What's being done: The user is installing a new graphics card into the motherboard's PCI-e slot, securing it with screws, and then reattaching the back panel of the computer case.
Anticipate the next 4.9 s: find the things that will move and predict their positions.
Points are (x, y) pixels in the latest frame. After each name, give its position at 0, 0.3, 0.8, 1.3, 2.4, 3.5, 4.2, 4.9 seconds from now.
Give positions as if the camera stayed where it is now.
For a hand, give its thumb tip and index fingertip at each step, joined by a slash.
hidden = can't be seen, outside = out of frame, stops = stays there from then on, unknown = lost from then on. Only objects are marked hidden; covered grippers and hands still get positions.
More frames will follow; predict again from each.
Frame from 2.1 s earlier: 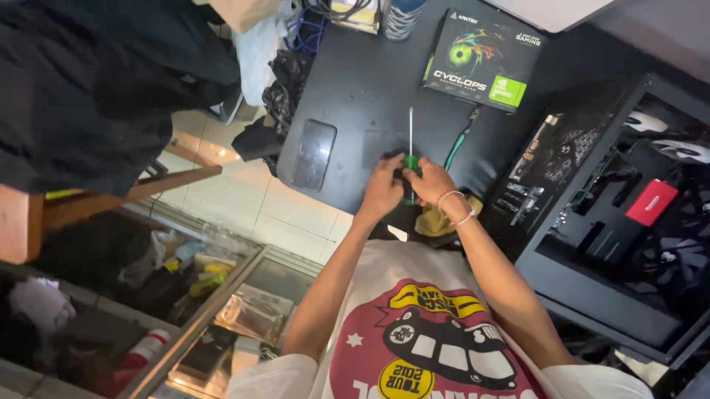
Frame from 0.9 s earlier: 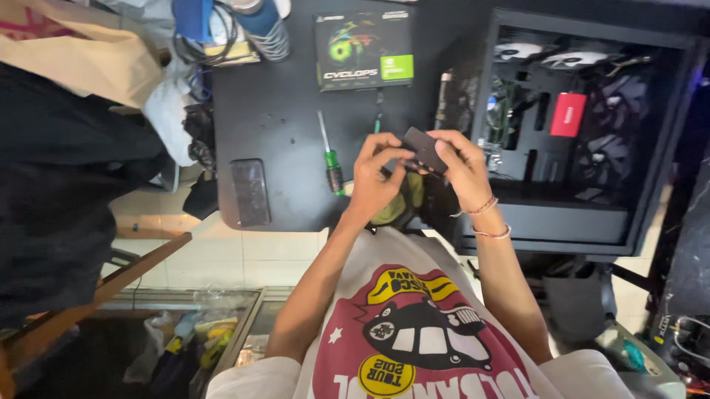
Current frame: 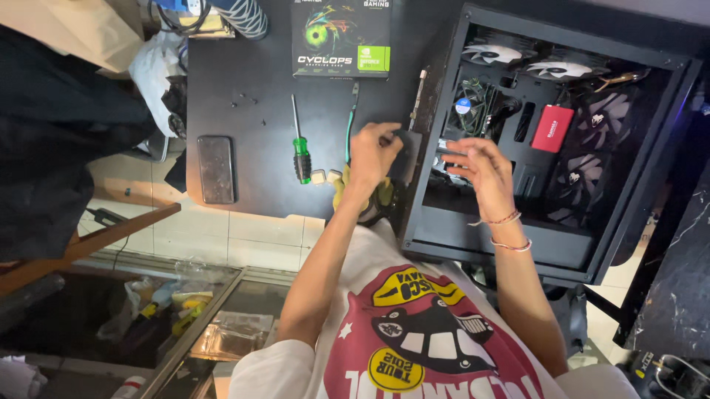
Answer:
small black metal cover plate: (406, 155) (403, 158) (406, 161) (407, 160) (409, 161) (411, 166) stops
left hand: (397, 141)/(399, 128) (393, 144)/(395, 131) (397, 149)/(397, 135) (402, 146)/(402, 132) (410, 147)/(413, 137) (409, 167)/(411, 144) (409, 162)/(406, 148) (408, 164)/(406, 152)
right hand: (472, 149)/(459, 144) (447, 155)/(442, 149) (438, 168)/(432, 161) (422, 168)/(422, 172) (426, 167)/(422, 160) (421, 159)/(418, 153) (434, 166)/(430, 159) (434, 167)/(434, 159)

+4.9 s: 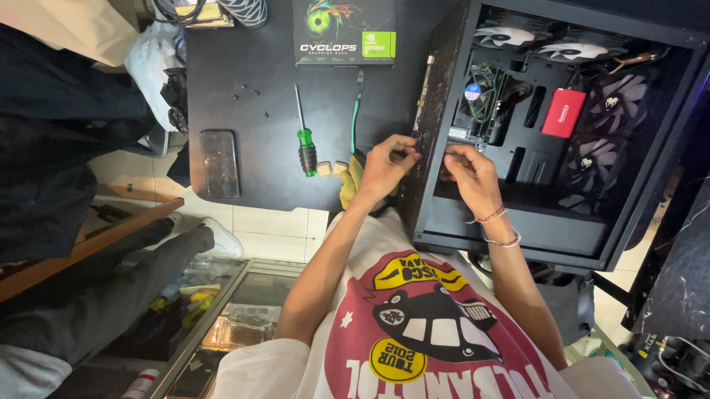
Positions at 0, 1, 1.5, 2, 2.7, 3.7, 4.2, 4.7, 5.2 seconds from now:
green-handled screwdriver: (304, 132) (304, 132) (304, 132) (304, 132) (304, 132) (294, 133) (307, 146) (324, 168) (327, 185)
small screw: hidden hidden hidden hidden hidden hidden hidden (301, 108) (302, 128)
left hand: (417, 156)/(415, 143) (418, 158)/(414, 143) (421, 162)/(417, 145) (416, 154)/(413, 143) (405, 142)/(406, 153) (271, 131)/(273, 120) (289, 111)/(289, 111) (297, 109)/(304, 102) (298, 126)/(306, 119)
right hand: (444, 158)/(443, 150) (447, 161)/(445, 153) (445, 165)/(444, 153) (441, 164)/(434, 155) (464, 146)/(460, 155) (289, 148)/(303, 132) (305, 153)/(310, 143) (333, 182)/(327, 164) (337, 196)/(327, 183)

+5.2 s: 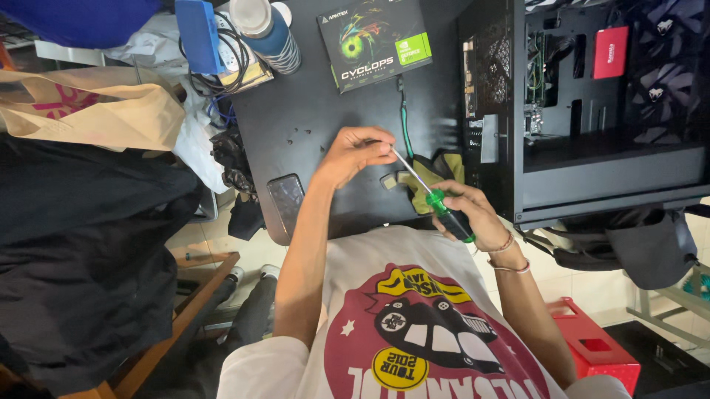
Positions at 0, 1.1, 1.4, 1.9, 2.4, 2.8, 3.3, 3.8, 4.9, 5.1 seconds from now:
green-handled screwdriver: (432, 194) (448, 201) (448, 200) (448, 202) (445, 201) (447, 202) (453, 207) (451, 196) (443, 142) (441, 137)
small screw: (392, 149) (396, 157) (398, 156) (399, 159) (393, 155) (398, 159) (400, 173) (412, 152) (478, 99) (474, 87)
left hand: (389, 148)/(392, 139) (396, 150)/(399, 150) (397, 149)/(401, 149) (399, 154)/(402, 153) (393, 149)/(396, 150) (398, 158)/(399, 154) (401, 172)/(401, 169) (413, 144)/(410, 144) (430, 144)/(436, 141) (426, 146)/(437, 142)
right hand: (446, 201)/(429, 192) (464, 207)/(446, 195) (464, 207)/(446, 196) (465, 210)/(447, 199) (459, 208)/(443, 197) (460, 209)/(443, 200) (466, 212)/(450, 199) (457, 203)/(448, 187) (428, 158)/(438, 137) (429, 157)/(438, 132)

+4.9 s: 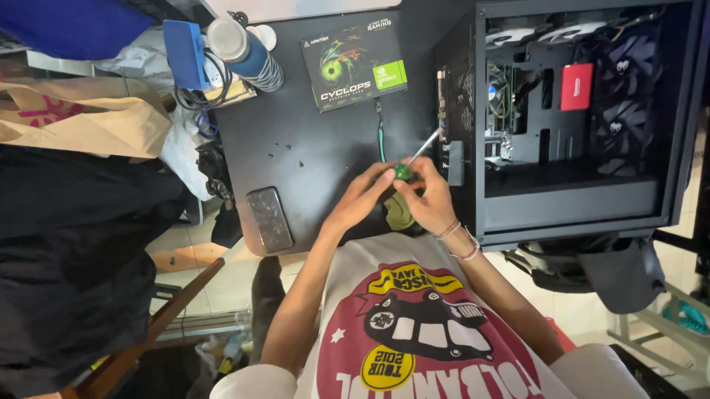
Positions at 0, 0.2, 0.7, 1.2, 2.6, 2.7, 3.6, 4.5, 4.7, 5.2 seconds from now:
green-handled screwdriver: (405, 168) (402, 163) (405, 166) (428, 152) (364, 179) (364, 179) (402, 167) (431, 163) (427, 160) (437, 164)
small black metal cover plate: (456, 163) (456, 163) (456, 163) hidden (411, 147) (411, 145) (456, 174) (451, 169) (445, 166) (456, 165)
small screw: (439, 130) (436, 119) (440, 123) (449, 100) (385, 135) (382, 134) (418, 115) (461, 115) (450, 110) (448, 110)
left hand: (391, 170)/(400, 166) (390, 170)/(402, 167) (394, 174)/(404, 172) (413, 157)/(420, 160) (358, 182)/(370, 190) (357, 182)/(368, 189) (394, 169)/(405, 173) (419, 166)/(424, 163) (415, 164)/(419, 162) (431, 171)/(437, 167)
right hand: (394, 181)/(404, 162) (393, 181)/(402, 158) (465, 166)/(478, 150) (463, 167)/(475, 163) (408, 162)/(420, 154) (407, 162)/(425, 148) (458, 160)/(451, 150) (513, 160)/(507, 147) (490, 161)/(480, 150) (472, 154)/(468, 153)

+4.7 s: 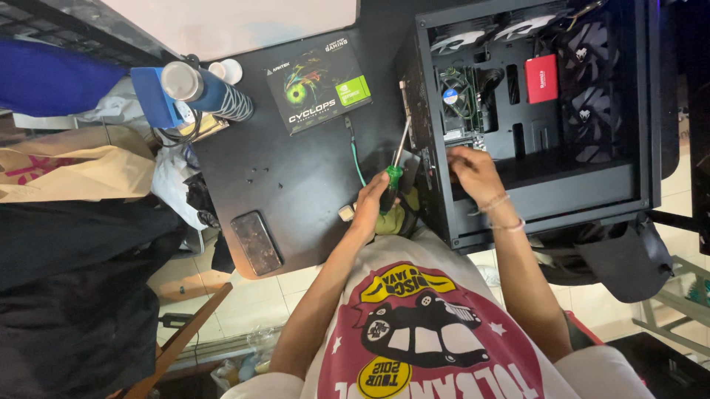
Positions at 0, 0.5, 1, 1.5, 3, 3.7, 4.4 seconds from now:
small screw: (409, 117) (405, 118) (387, 114) (398, 114) (387, 109) (391, 100) (401, 111)
left hand: (383, 174)/(388, 172) (397, 180)/(404, 174) (393, 176)/(411, 174) (400, 176)/(418, 174) (388, 172)/(406, 171) (391, 165)/(408, 164) (399, 173)/(421, 175)
right hand: (454, 163)/(442, 153) (433, 159)/(428, 158) (430, 166)/(427, 166) (435, 164)/(432, 163) (448, 172)/(430, 169) (446, 169)/(431, 166) (450, 159)/(445, 157)

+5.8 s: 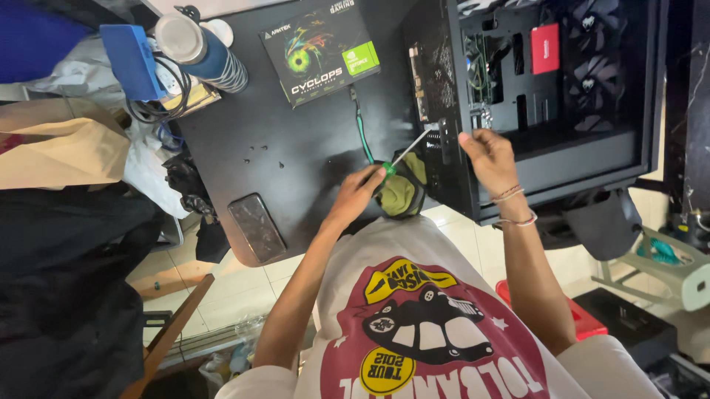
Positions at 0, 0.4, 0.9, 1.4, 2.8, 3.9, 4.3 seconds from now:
green-handled screwdriver: (390, 166) (391, 172) (394, 167) (397, 164) (399, 149) stops
small screw: (429, 129) (439, 143) (445, 141) (445, 140) (445, 138) (450, 139) (452, 137)
left hand: (385, 169)/(390, 169) (384, 178)/(389, 174) (387, 174)/(390, 170) (389, 169)/(391, 167) (396, 161)/(381, 155) (408, 167)/(390, 165) (402, 169)/(402, 141)

